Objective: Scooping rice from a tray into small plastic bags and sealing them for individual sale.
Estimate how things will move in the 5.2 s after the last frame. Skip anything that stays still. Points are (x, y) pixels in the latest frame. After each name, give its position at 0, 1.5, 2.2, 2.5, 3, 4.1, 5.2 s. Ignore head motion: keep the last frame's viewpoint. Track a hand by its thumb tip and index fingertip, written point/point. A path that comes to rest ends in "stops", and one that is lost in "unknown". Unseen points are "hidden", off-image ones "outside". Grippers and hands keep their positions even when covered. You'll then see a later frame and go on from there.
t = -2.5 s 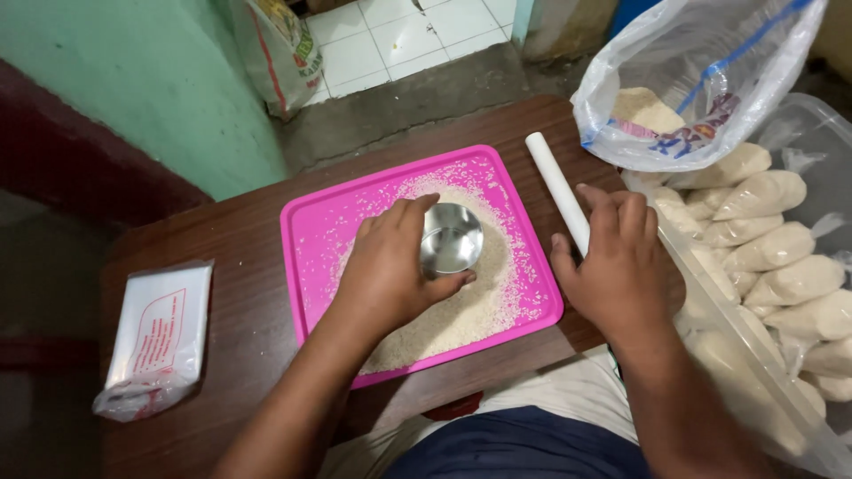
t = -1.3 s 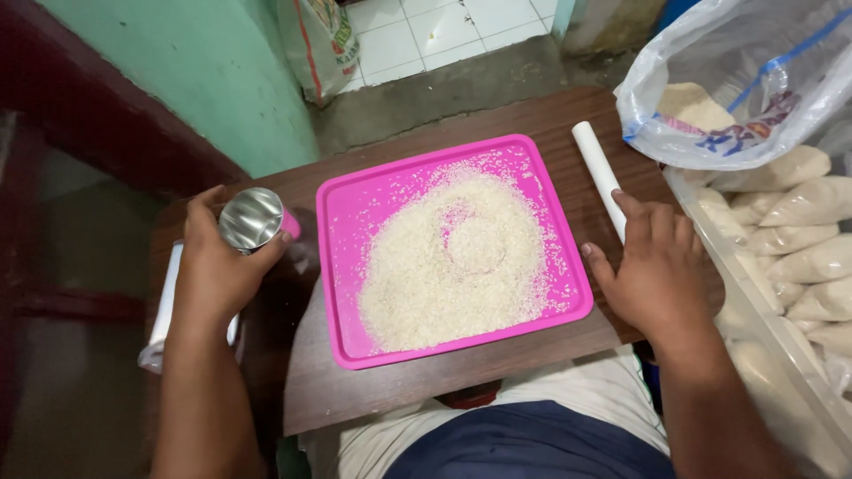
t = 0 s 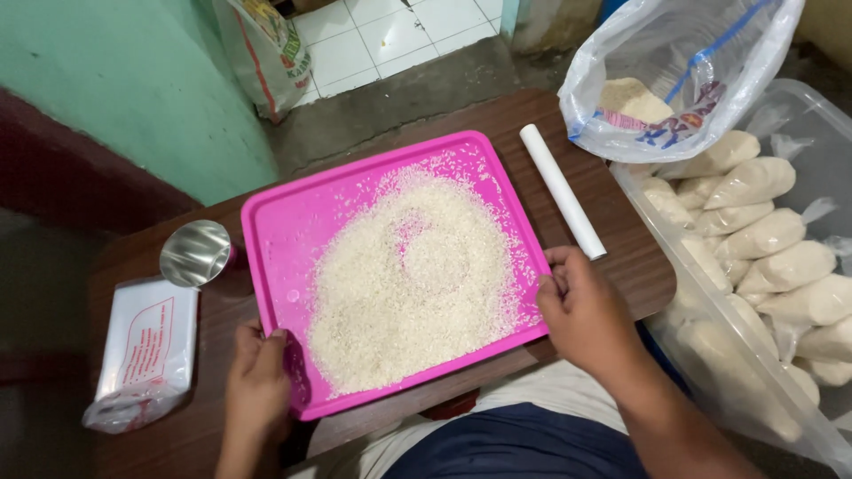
pink plastic tray: (397, 270) (546, 149) (554, 132) (566, 123) (584, 117) (617, 93) (641, 64)
white rice sack with blue stripe: (676, 82) (676, 82) (676, 82) (741, 26) (756, 19) (784, 5) (789, 23)
left hand: (277, 336)/(277, 341) (449, 191)/(445, 176) (468, 166)/(465, 152) (470, 168)/(468, 152) (478, 157)/(491, 158) (533, 115)/(544, 112) (607, 52)/(590, 59)
right hand: (543, 282)/(543, 269) (730, 126)/(721, 123) (753, 130)/(738, 132) (768, 129)/(737, 127) (763, 94)/(772, 103) (785, 86)/(792, 54) (793, 80)/(774, 66)

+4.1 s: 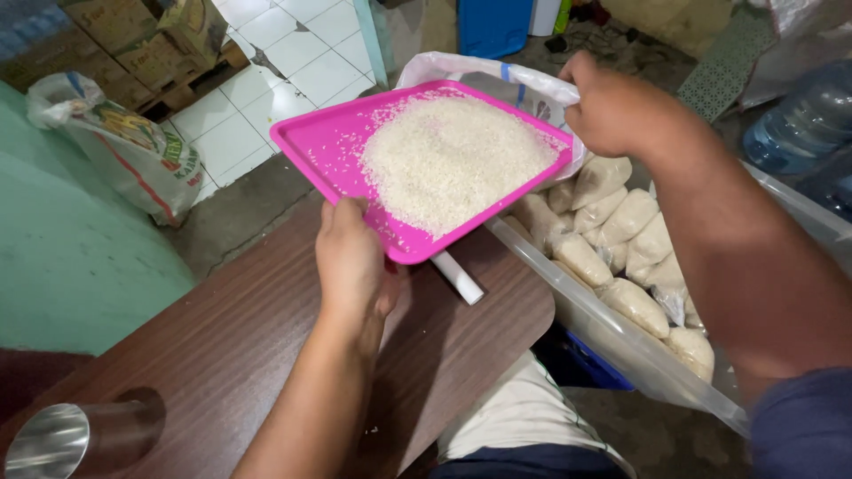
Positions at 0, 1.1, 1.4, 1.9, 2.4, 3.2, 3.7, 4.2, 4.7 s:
pink plastic tray: (426, 162) (429, 139) (436, 103) (436, 72) (450, 42) (409, 65) (437, 65) (445, 66) (435, 62)
white rice sack with blue stripe: (495, 87) (499, 103) (495, 117) (491, 105) (489, 96) (489, 88) (518, 74) (525, 80) (525, 93)
left hand: (352, 206)/(367, 196) (386, 144)/(385, 145) (417, 59)/(402, 76) outside/(384, 17) outside (352, 21)/(346, 26) (396, 60)/(377, 46) (405, 63)/(388, 40) (401, 129)/(375, 43)
right hand: (570, 112)/(569, 84) (572, 108)/(558, 96) (560, 115)/(551, 97) (573, 88)/(561, 81) (569, 45)/(559, 30) (548, 80)/(551, 58) (557, 68)/(566, 38) (546, 84)/(543, 51) (568, 67)/(569, 37)

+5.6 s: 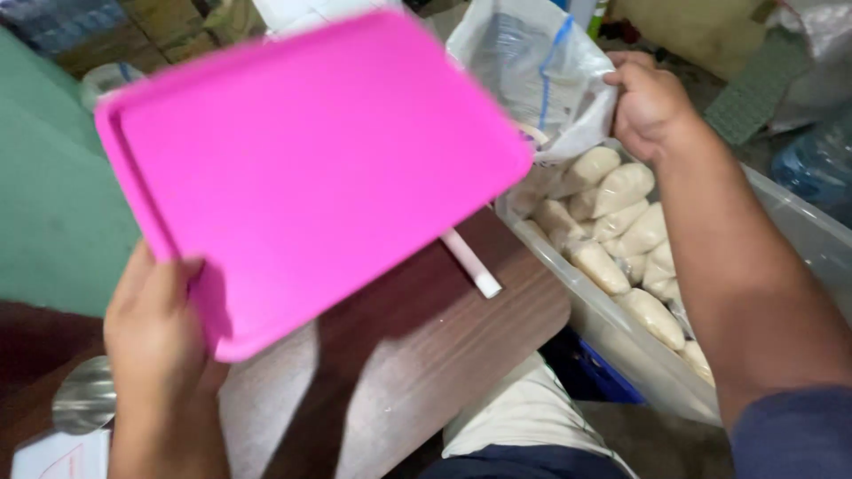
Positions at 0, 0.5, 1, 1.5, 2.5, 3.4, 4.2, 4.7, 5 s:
pink plastic tray: (313, 176) (290, 374) (324, 359) (334, 362) (306, 258) stops
white rice sack with blue stripe: (535, 87) (533, 95) (534, 92) (530, 91) (518, 83) (505, 108) (515, 92) (503, 112) (507, 105)
left hand: (191, 263)/(194, 264) (182, 467)/(173, 432) (211, 448)/(208, 429) (221, 449)/(202, 426) (484, 100)/(455, 114) (431, 106)/(424, 109) (467, 116)/(431, 99) (423, 112)/(428, 130) (451, 59)/(460, 84)
right hand: (609, 77)/(605, 59) (611, 79)/(606, 64) (615, 81)/(611, 75) (601, 82)/(611, 67) (585, 112)/(583, 88) (589, 103)/(589, 97) (566, 79)/(622, 21) (536, 155)/(534, 143) (515, 148)/(510, 145)

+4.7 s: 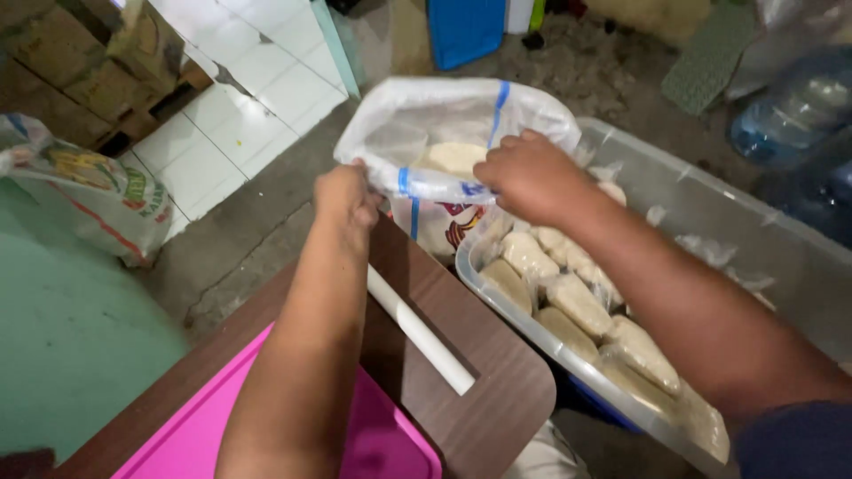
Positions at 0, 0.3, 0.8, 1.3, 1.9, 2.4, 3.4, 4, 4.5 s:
white rice sack with blue stripe: (453, 153) (456, 150) (458, 159) (465, 171) (468, 171) (457, 178) (463, 148) (455, 159) (443, 158)
left hand: (362, 161)/(371, 178) (378, 118)/(397, 131) (411, 151)/(361, 108) (381, 147)/(388, 130) (440, 141)/(419, 156) (379, 119)/(381, 106) (390, 77)/(378, 93) (387, 177)/(382, 179) (378, 148)/(378, 158)
right hand: (497, 199)/(492, 188) (472, 194)/(466, 190) (493, 119)/(518, 90) (507, 114)/(501, 120) (478, 91)/(506, 81) (508, 149)/(531, 131) (526, 77)/(559, 45) (505, 200)/(481, 175) (446, 236)/(465, 231)

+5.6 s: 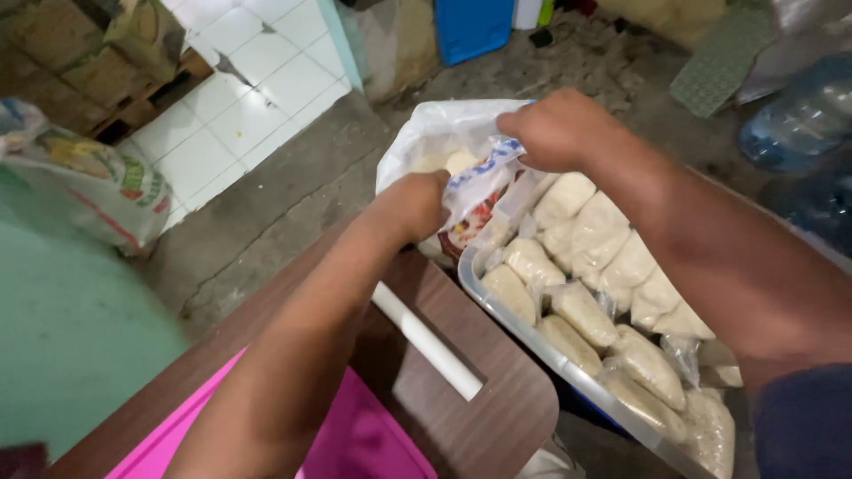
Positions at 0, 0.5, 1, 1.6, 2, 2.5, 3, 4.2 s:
white rice sack with blue stripe: (459, 166) (457, 166) (453, 171) (455, 172) (460, 176) (449, 172) (450, 176) (413, 219)
left hand: (443, 212)/(442, 192) (468, 215)/(456, 212) (467, 249)/(466, 238) (431, 202)/(427, 188) (456, 216)/(451, 196) (433, 216)/(422, 209) (449, 254)/(417, 186) outside
right hand: (521, 161)/(521, 138) (495, 181)/(510, 170) (478, 191)/(493, 189) (473, 197)/(464, 174) (475, 202)/(458, 153) (448, 179)/(417, 141) (476, 227)/(452, 162) (355, 340)/(338, 285)

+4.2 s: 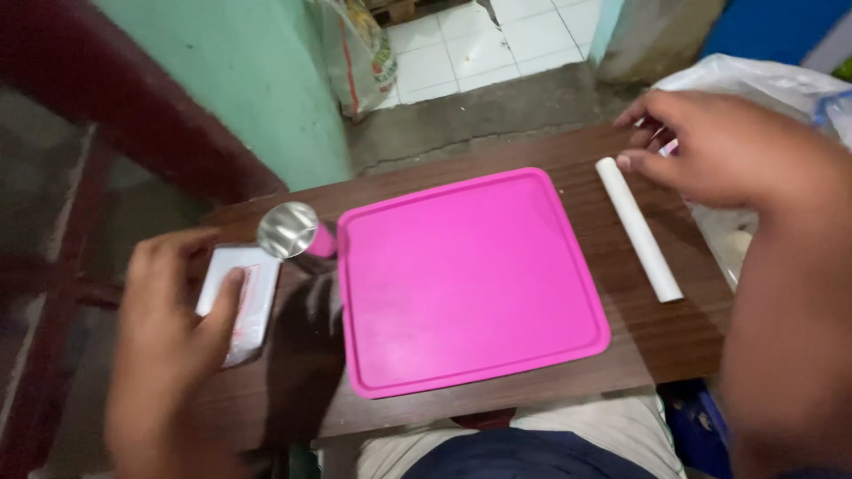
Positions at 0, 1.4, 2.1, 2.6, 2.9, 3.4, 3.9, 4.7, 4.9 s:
small pink ribbed scoop cup: (656, 159) (656, 159) (678, 120) (697, 87) (701, 117) (702, 133) (685, 149) (695, 152) hidden
left hand: (233, 276)/(214, 236) (419, 257)/(396, 195) (388, 296)/(374, 224) (407, 277)/(386, 223) (405, 284)/(388, 224) (408, 295)/(387, 228) (410, 289)/(398, 235) (389, 254)/(389, 242) (388, 254)/(391, 243)
right hand: (629, 160)/(627, 124) (696, 131)/(686, 131) (645, 169)/(629, 142) (700, 109)/(687, 87) (704, 132)/(697, 104) (726, 116)/(724, 102) (699, 124)/(702, 123) (715, 188)/(690, 144) (699, 183)/(664, 142)

